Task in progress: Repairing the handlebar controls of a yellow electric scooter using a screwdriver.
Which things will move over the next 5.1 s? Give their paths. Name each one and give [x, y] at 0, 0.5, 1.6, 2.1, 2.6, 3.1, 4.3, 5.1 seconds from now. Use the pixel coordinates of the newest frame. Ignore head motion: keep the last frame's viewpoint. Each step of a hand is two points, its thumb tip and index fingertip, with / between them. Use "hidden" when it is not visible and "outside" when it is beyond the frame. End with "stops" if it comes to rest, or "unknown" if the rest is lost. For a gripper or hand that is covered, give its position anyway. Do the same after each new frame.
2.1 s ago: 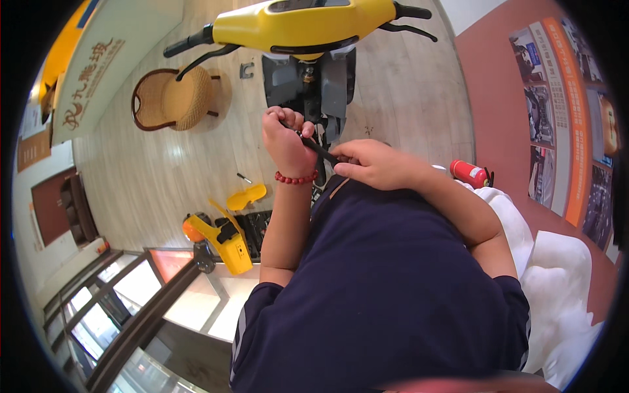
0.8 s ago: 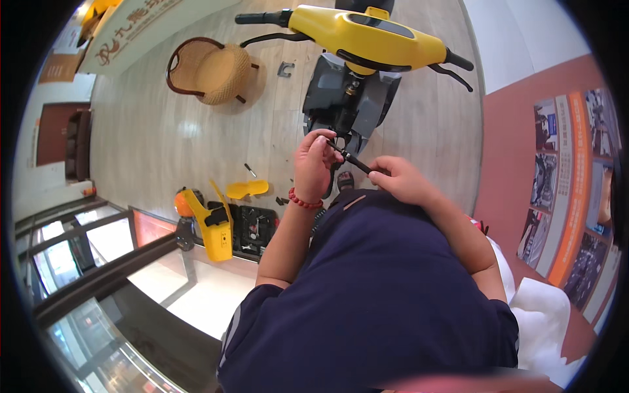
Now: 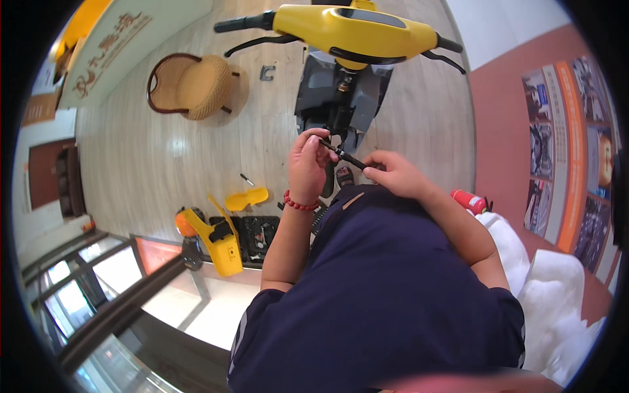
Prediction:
black screwdriver: [349, 159] [367, 146] [368, 150] [364, 157] [367, 150] [457, 100] [467, 16] outside
left hand: [314, 137]/[326, 132] [337, 115]/[350, 111] [336, 124]/[347, 126] [337, 130]/[347, 130] [352, 123]/[362, 125] [460, 74]/[465, 78] [457, 4]/[460, 3] outside
right hand: [366, 172]/[364, 172] [377, 162]/[372, 158] [386, 168]/[380, 162] [376, 172]/[371, 166] [377, 167]/[372, 161] [456, 124]/[445, 121] [475, 29]/[468, 28] outside

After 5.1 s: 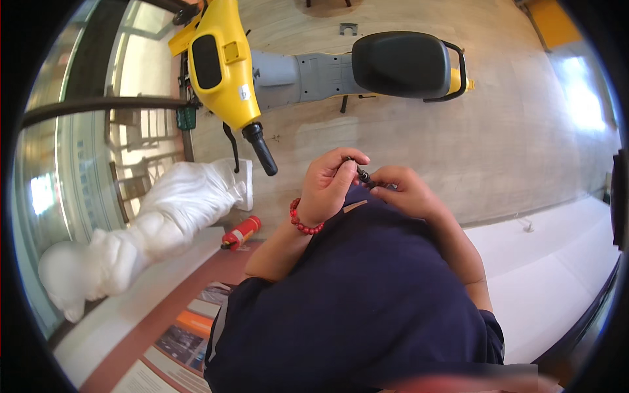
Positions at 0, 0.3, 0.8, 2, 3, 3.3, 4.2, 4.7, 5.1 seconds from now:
black screwdriver: [368, 180] [384, 206] [397, 227] [413, 225] [417, 131] [435, 80] [425, 56] [402, 39] [415, 50]
left hand: [349, 164]/[364, 161] [355, 193]/[367, 185] [363, 221]/[375, 211] [375, 216]/[388, 213] [317, 161]/[330, 158] [321, 114]/[325, 130] [389, 150]/[386, 135] [340, 147]/[341, 139] [293, 116]/[298, 114]
right hand: [374, 192]/[369, 182] [388, 209]/[378, 201] [404, 229]/[394, 222] [413, 225]/[402, 215] [416, 147]/[406, 143] [427, 92]/[424, 93] [421, 64]/[419, 67] [402, 46]/[401, 48] [419, 60]/[418, 50]

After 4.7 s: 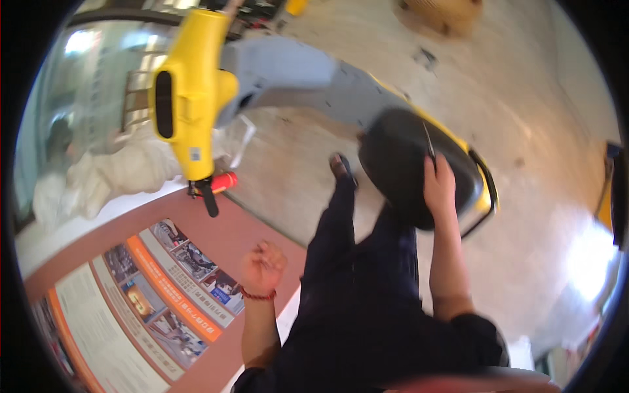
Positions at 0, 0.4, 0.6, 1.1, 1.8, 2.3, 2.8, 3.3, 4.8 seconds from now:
black screwdriver: [432, 154] [441, 172] stops
left hand: [260, 249]/[263, 245] [230, 203]/[232, 206] [219, 199]/[222, 200] [149, 121]/[143, 113] [164, 108]/[158, 106] [163, 109]/[154, 108] [168, 103]/[158, 104] [168, 95]/[157, 101] [193, 157]/[189, 148]
right hand: [428, 159]/[430, 156] [439, 180]/[448, 168] [436, 183]/[449, 171] [245, 50]/[264, 43] [185, 40]/[201, 38] [179, 55]/[204, 43] [229, 79]/[244, 72] [185, 175]/[194, 153] [194, 171]/[200, 149]

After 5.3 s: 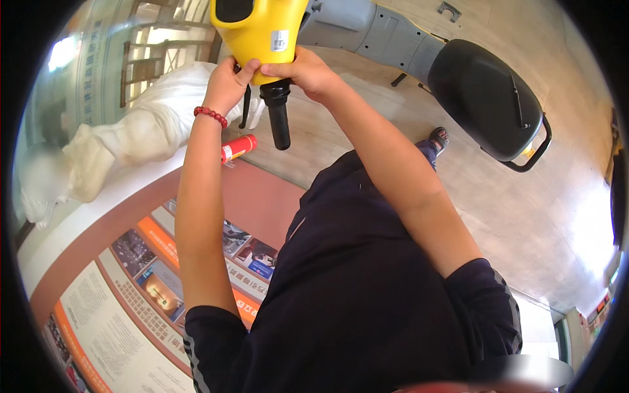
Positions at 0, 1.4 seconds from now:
right hand: [262, 69]/[263, 56] [505, 102]/[492, 94]

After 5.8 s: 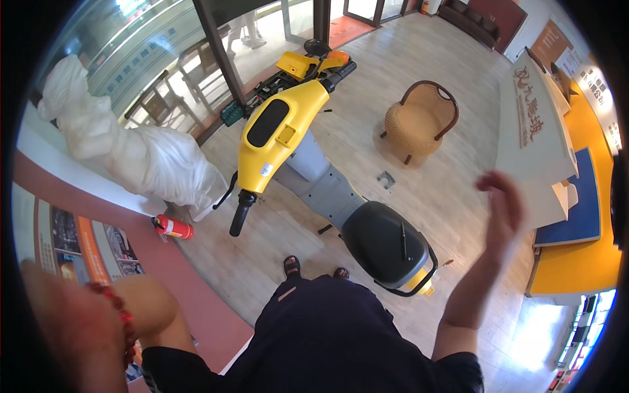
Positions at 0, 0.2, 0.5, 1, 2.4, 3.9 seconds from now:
black screwdriver: [404, 241] [404, 241] [406, 240] [404, 236] [399, 244] [350, 229]
right hand: [491, 200]/[488, 181] [417, 229]/[421, 226] [402, 252]/[410, 247] [398, 247]/[401, 243] [369, 254]/[364, 246] [365, 262]/[362, 257]

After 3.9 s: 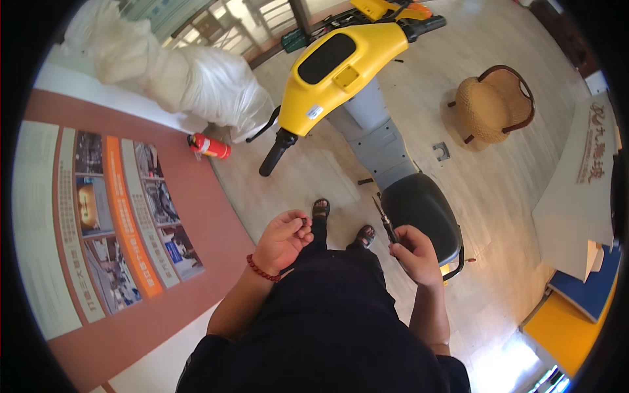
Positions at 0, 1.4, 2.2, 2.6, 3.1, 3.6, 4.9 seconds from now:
black screwdriver: [389, 229] [159, 73] [201, 63] [227, 39] [273, 35] [287, 15] outside
small dark screw: [305, 221] [176, 138] hidden hidden hidden hidden outside
left hand: [299, 221]/[302, 216] [172, 137]/[175, 136] [216, 64]/[220, 64] [248, 50]/[252, 49] [292, 30]/[293, 31] [312, 5]/[313, 7] outside
right hand: [393, 248]/[392, 241] [226, 125]/[226, 120] [225, 113]/[230, 111] [247, 93]/[251, 91] [270, 80]/[274, 79] [273, 25]/[278, 28] [258, 5]/[263, 6]

